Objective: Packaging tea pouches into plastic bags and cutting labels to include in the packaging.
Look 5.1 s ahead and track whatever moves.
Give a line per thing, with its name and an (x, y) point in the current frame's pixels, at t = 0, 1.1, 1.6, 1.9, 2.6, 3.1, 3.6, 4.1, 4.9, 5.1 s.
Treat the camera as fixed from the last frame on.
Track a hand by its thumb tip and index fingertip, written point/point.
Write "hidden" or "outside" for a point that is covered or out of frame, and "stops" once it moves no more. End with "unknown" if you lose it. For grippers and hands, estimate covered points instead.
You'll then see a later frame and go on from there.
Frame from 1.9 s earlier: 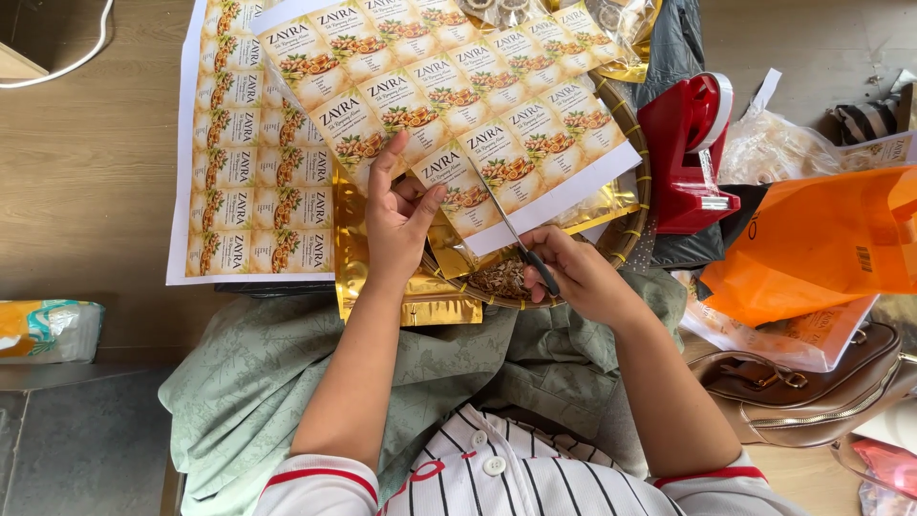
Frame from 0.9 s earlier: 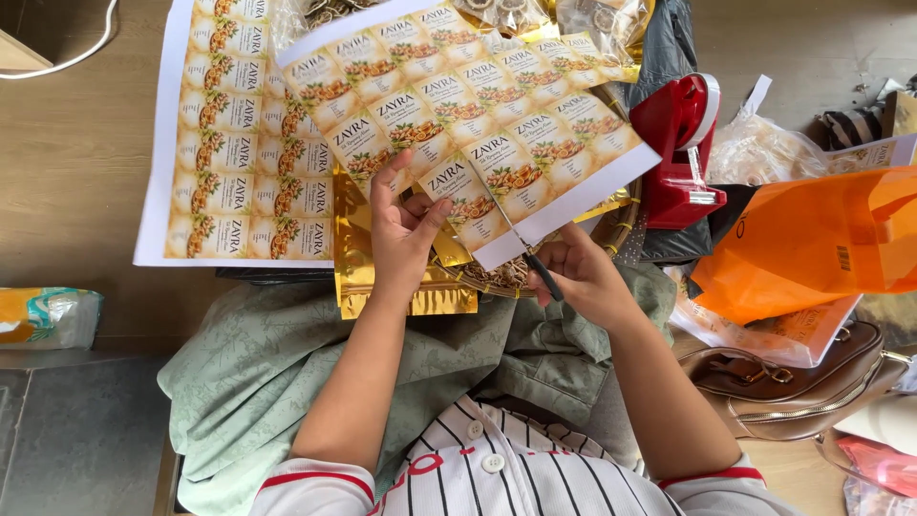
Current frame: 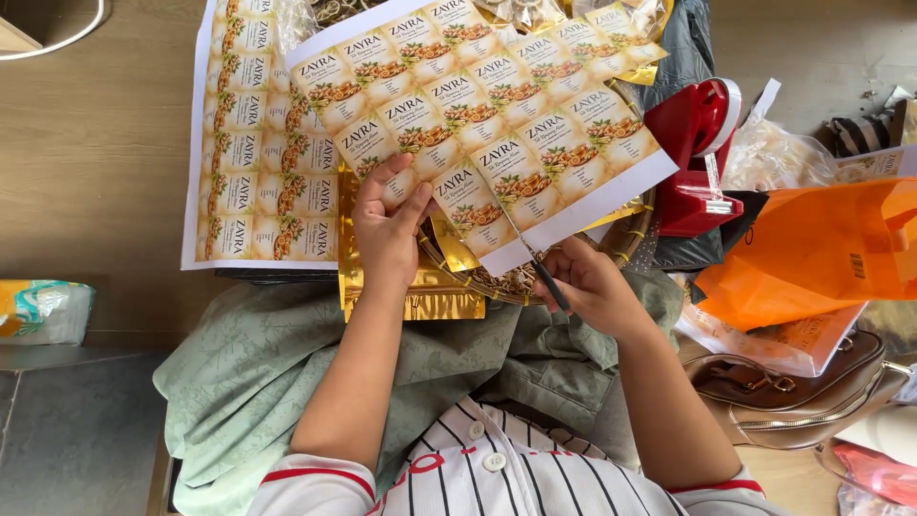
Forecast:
partly cut ZAYRA label sheet: (473, 115) (483, 115) (486, 118) (486, 118) (493, 122) (494, 123) (500, 124) (502, 124) (497, 126) (480, 125)
black-handled scissors: (527, 251) (529, 249) (529, 250) (528, 248) (528, 246) (529, 247) (530, 247) (530, 246) (535, 250) (575, 274)
single ZAYRA label: (474, 214) (480, 218) (481, 218) (481, 217) (485, 221) (486, 221) (490, 224) (491, 223) (483, 220) (469, 221)
left hand: (420, 189)/(400, 164) (427, 188)/(407, 162) (423, 185)/(403, 160) (426, 190)/(409, 167) (428, 188)/(409, 161) (427, 189)/(410, 162) (435, 191)/(415, 163) (442, 196)/(424, 167) (437, 186)/(415, 155) (431, 186)/(410, 160)
right hand: (538, 289)/(547, 276) (533, 284)/(536, 255) (534, 280)/(537, 259) (533, 283)/(537, 257) (535, 282)/(539, 288) (534, 280)/(538, 291) (537, 282)/(536, 277) (540, 278)/(536, 280) (543, 291)/(542, 275) (594, 322)/(582, 268)

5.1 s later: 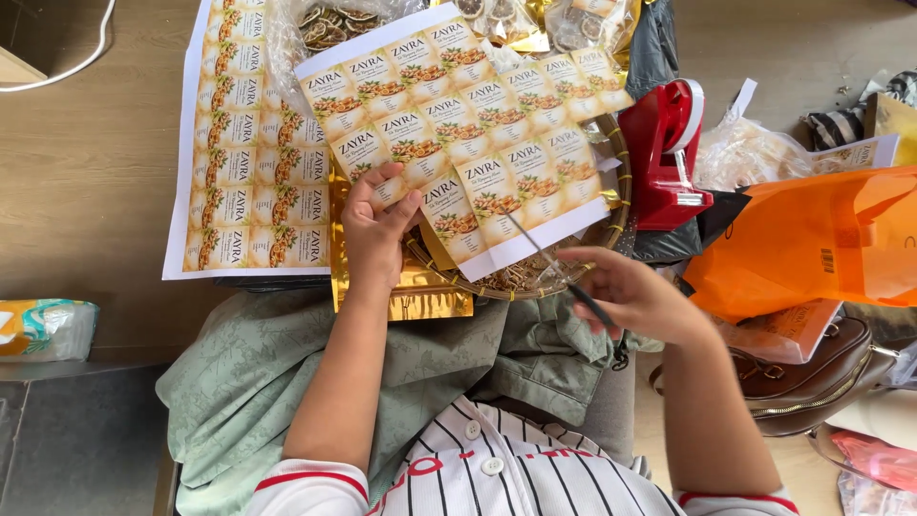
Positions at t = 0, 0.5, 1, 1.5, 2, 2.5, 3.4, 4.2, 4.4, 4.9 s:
partly cut ZAYRA label sheet: (458, 132) (460, 138) (457, 147) (454, 142) (452, 142) (454, 142) (457, 146) stops
black-handled scissors: (556, 269) (582, 223) (521, 181) (504, 174) (501, 173) (505, 174) (508, 178) (506, 181) (505, 180) (495, 180)
single ZAYRA label: (453, 222) (441, 242) (426, 241) (428, 239) (428, 237) (429, 235) (433, 239) stops
left hand: (415, 191)/(395, 167) (415, 198)/(395, 160) (402, 199)/(387, 165) (403, 201)/(386, 165) (399, 204)/(382, 170) (402, 201)/(386, 167) (403, 206)/(389, 171) stops
right hand: (575, 313)/(563, 263) (614, 261)/(584, 227) (555, 195)/(544, 195) (541, 189)/(521, 183) (535, 191)/(512, 182) (534, 191)/(513, 182) (539, 190)/(518, 181) (533, 194)/(515, 184) (535, 193)/(516, 185) (524, 195)/(508, 186)

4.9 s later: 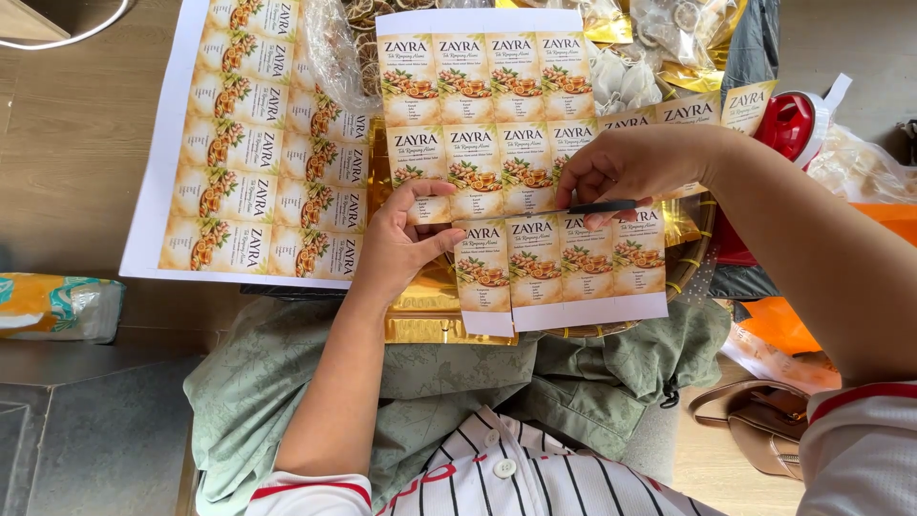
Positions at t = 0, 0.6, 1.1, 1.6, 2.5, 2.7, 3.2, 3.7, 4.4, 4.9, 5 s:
partly cut ZAYRA label sheet: (523, 171) (522, 170) (521, 161) (530, 157) (413, 190) (409, 205) (395, 214) (87, 149) (73, 163) (75, 175) (114, 161)
black-handled scissors: (559, 211) (553, 212) (577, 210) (711, 228) (635, 211) stops
single ZAYRA label: (483, 274) (480, 276) (481, 274) (465, 270) (461, 302) (467, 324) (552, 273) (549, 271) (553, 276) stops
left hand: (453, 235)/(441, 189) (459, 236)/(444, 190) (452, 235)/(436, 188) (438, 240)/(410, 184) (422, 293)/(367, 263) (424, 311)/(367, 280) (427, 320)/(398, 276) (66, 261)/(56, 250) (232, 255)/(195, 238) (225, 253)/(191, 230) (238, 254)/(222, 230)
right hand: (588, 226)/(567, 210) (581, 228)/(561, 212) (612, 230)/(586, 206) (704, 279)/(728, 251) (592, 269)/(597, 250) (511, 324)/(536, 288) (564, 283)/(570, 275) (569, 285)/(578, 281) (564, 288)/(570, 282) (570, 277)/(582, 275) (572, 279)/(581, 275)

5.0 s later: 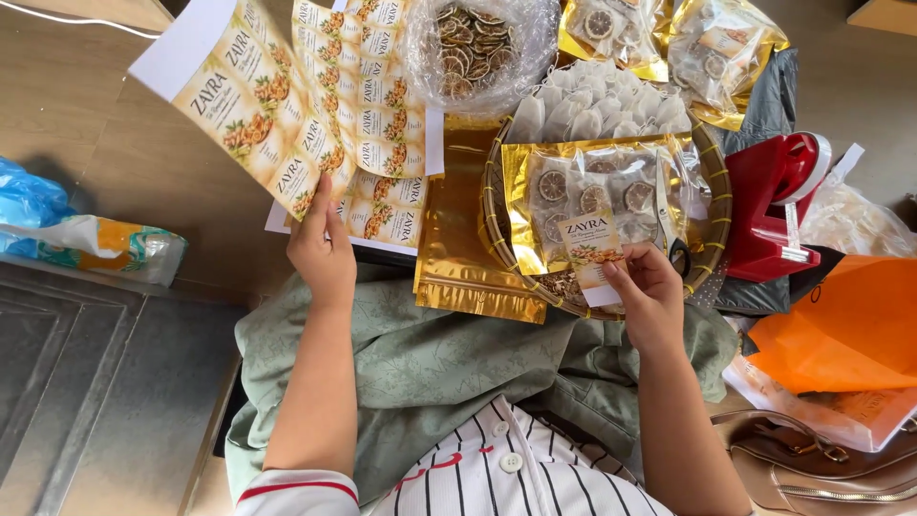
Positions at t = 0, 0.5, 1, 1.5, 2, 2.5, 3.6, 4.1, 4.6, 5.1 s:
partly cut ZAYRA label sheet: (272, 107) (284, 103) (260, 105) (306, 117) (326, 114) (368, 154) stops
single ZAYRA label: (595, 258) (597, 257) (496, 199) (454, 111) (487, 131) (643, 274) (592, 238) stops
left hand: (329, 206)/(324, 181) (310, 209)/(311, 185) (308, 209)/(297, 181) (326, 213)/(309, 180) (357, 219)/(341, 183) (389, 235)/(370, 224) (555, 237)/(554, 219) (551, 232)/(551, 216) (563, 232)/(563, 218) (566, 231)/(568, 218)
right hand: (605, 265)/(614, 262) (607, 266)/(616, 265) (516, 176)/(497, 178) (458, 78)/(440, 59) (474, 81)/(482, 45) (686, 230)/(683, 216) (638, 244)/(654, 221) (635, 255)/(653, 216) (651, 242)/(664, 209) (662, 239)/(677, 207)

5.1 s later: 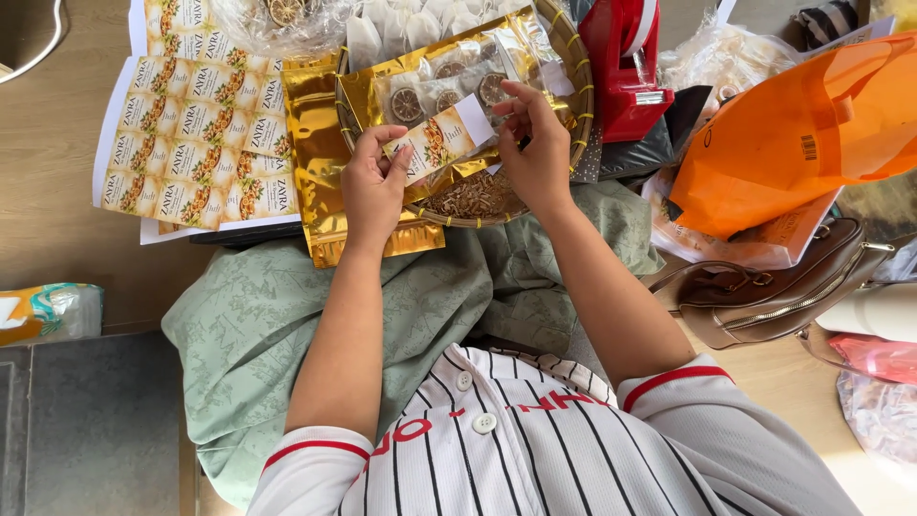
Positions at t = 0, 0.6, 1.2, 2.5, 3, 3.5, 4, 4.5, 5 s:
black-handled scissors: (510, 69) (510, 69) (510, 69) (522, 93) (534, 82) (509, 131) (488, 146) stops
single ZAYRA label: (437, 140) (427, 133) (424, 130) (442, 140) (428, 132) (400, 57) (411, 66) stops
left hand: (410, 150)/(406, 136) (389, 143)/(385, 129) (392, 141)/(387, 126) (409, 148)/(403, 123) (462, 137)/(450, 96) (431, 34)/(441, 55) (441, 62)/(408, 21) stops
right hand: (509, 128)/(506, 88) (507, 124)/(536, 72) (511, 210)/(482, 175) (483, 144)/(507, 84) (476, 125)/(502, 85) (485, 170)/(502, 128) (481, 191)/(490, 153) stops

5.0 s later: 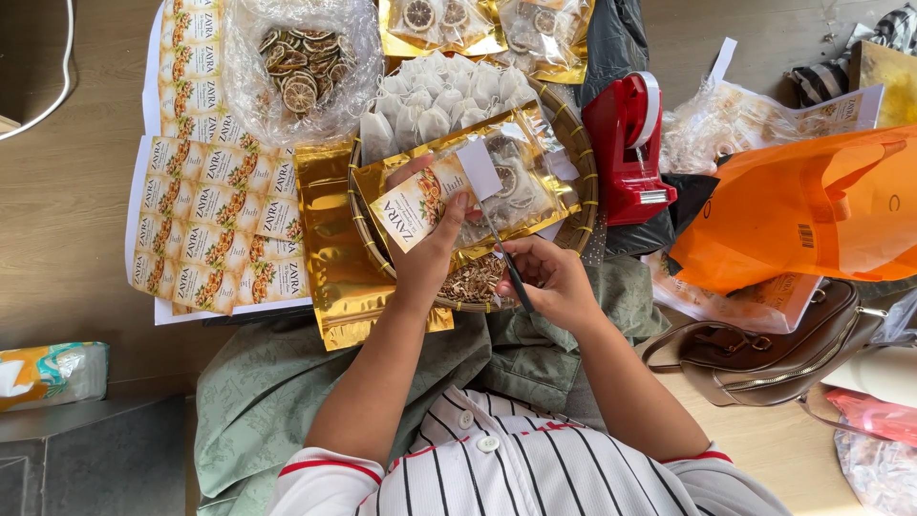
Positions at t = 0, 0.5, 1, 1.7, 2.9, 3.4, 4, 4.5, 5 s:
single ZAYRA label: (430, 198) (430, 197) (430, 197) (429, 197) (437, 206) (440, 208) (439, 208) (438, 210) (432, 224)
left hand: (462, 193)/(427, 153) (460, 195)/(426, 153) (459, 193)/(425, 153) (448, 195)/(410, 158) (474, 207)/(428, 160) (473, 210)/(439, 169) (472, 210)/(439, 169) (472, 212)/(439, 171) (465, 224)/(431, 182)

